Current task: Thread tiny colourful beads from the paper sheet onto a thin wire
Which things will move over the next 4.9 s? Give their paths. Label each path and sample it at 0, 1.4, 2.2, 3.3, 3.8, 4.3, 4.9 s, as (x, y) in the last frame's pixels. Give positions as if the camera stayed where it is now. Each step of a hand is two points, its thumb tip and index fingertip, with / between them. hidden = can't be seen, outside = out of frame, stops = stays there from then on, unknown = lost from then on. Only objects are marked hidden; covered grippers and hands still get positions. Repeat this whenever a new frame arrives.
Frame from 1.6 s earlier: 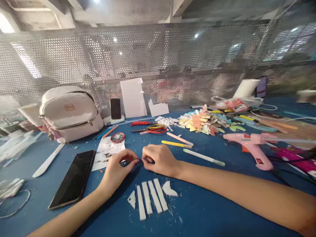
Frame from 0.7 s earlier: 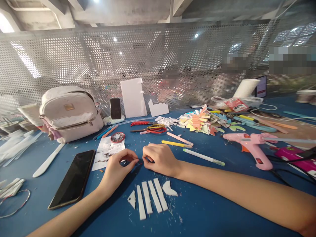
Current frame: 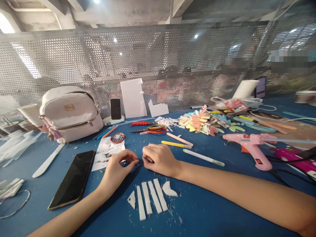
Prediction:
right hand: (147, 157)/(148, 160) (146, 158)/(147, 161) (142, 165)/(146, 163) (144, 164)/(150, 163) (142, 162)/(149, 161) (140, 161)/(147, 160) (137, 163)/(145, 160)

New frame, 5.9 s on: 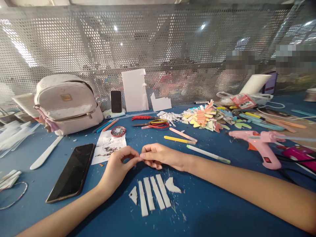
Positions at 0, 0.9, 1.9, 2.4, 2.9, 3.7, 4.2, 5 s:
thin beading wire: (140, 157) (149, 159) (142, 157) stops
left hand: (140, 157)/(140, 160) (149, 173)/(149, 179) (141, 156)/(140, 160) (139, 157)/(140, 154) (139, 158)/(139, 152) (138, 159)/(140, 153) (139, 157)/(140, 153) (139, 156)/(139, 150)
right hand: (138, 157)/(145, 159) (148, 136)/(152, 141) (141, 159)/(142, 156) (143, 153)/(144, 154) (145, 158)/(147, 158) (145, 158)/(147, 158) (145, 158)/(146, 158) (143, 158)/(140, 156)

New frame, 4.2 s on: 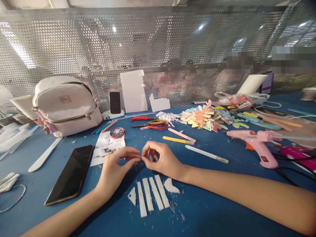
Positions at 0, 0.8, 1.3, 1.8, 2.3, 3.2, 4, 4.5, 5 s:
thin beading wire: (142, 158) (140, 158) (140, 161) (141, 161) (141, 160) (149, 159) (150, 158) (149, 155) (138, 155)
left hand: (137, 158)/(139, 154) (137, 156)/(138, 150) (137, 157)/(139, 154) (137, 157)/(140, 155) (138, 159)/(141, 156) (148, 178)/(154, 180) (147, 176)/(153, 179) (144, 171)/(149, 173) (135, 153)/(137, 150)
right hand: (143, 159)/(145, 159) (142, 159)/(139, 156) (140, 161)/(142, 160) (141, 163)/(143, 161) (142, 161)/(143, 160) (150, 136)/(154, 139) (151, 137)/(156, 139) (150, 138)/(150, 140) (140, 155)/(138, 156)

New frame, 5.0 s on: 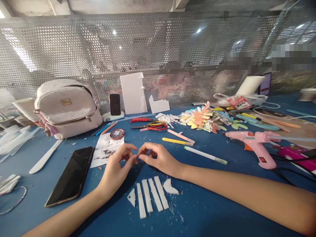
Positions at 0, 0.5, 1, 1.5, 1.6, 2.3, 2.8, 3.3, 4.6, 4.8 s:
thin beading wire: (138, 157) (137, 161) (139, 156) (143, 150) (143, 150) (144, 151) (145, 150) (144, 150) (141, 154) (141, 154)
left hand: (134, 155)/(136, 151) (136, 156)/(138, 153) (135, 154)/(136, 152) (140, 158)/(141, 161) (141, 159)/(142, 161) (137, 153)/(135, 151) (137, 153)/(134, 150) (136, 153)/(135, 150) stops
right hand: (139, 156)/(137, 157) (137, 164)/(139, 163) (141, 153)/(142, 155) (143, 145)/(146, 148) (143, 146)/(146, 149) (147, 148)/(149, 152) (148, 146)/(150, 150) (147, 146)/(149, 150) (144, 150)/(146, 153) (145, 152)/(145, 154)

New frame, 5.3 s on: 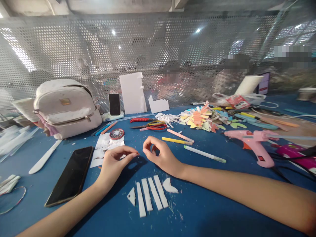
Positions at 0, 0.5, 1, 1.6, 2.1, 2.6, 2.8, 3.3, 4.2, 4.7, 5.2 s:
thin beading wire: (141, 154) (139, 154) (139, 154) (139, 155) (138, 158) (137, 161) (138, 161) (143, 167) (144, 154) (140, 161) (139, 157)
left hand: (137, 153)/(137, 154) (136, 152)/(136, 154) (136, 153)/(136, 155) (136, 154)/(137, 156) (138, 156)/(138, 159) (138, 156)/(134, 164) (140, 158)/(135, 166) (147, 173)/(142, 175) (141, 161)/(138, 168) (139, 161)/(138, 168) (136, 155)/(134, 163)
right hand: (144, 149)/(146, 152) (141, 154)/(142, 155) (140, 155)/(141, 157) (141, 154)/(141, 156) (139, 159)/(140, 160) (138, 162)/(139, 163) (138, 163)/(139, 165) (138, 160)/(139, 161) (145, 141)/(147, 145) (137, 160)/(140, 159) (138, 156)/(142, 158)

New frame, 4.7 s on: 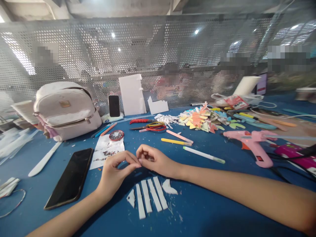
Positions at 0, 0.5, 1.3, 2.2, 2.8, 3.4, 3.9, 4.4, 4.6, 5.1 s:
thin beading wire: (140, 163) (138, 158) (140, 152) stops
left hand: (138, 162)/(137, 169) (135, 157)/(133, 164) (127, 153)/(124, 155) (125, 159)/(123, 161) (124, 153)/(122, 157) (116, 145)/(119, 144) (118, 151)/(118, 152) (118, 151)/(119, 153) stops
right hand: (136, 161)/(139, 160) (137, 157)/(141, 159) (141, 149)/(144, 153) stops

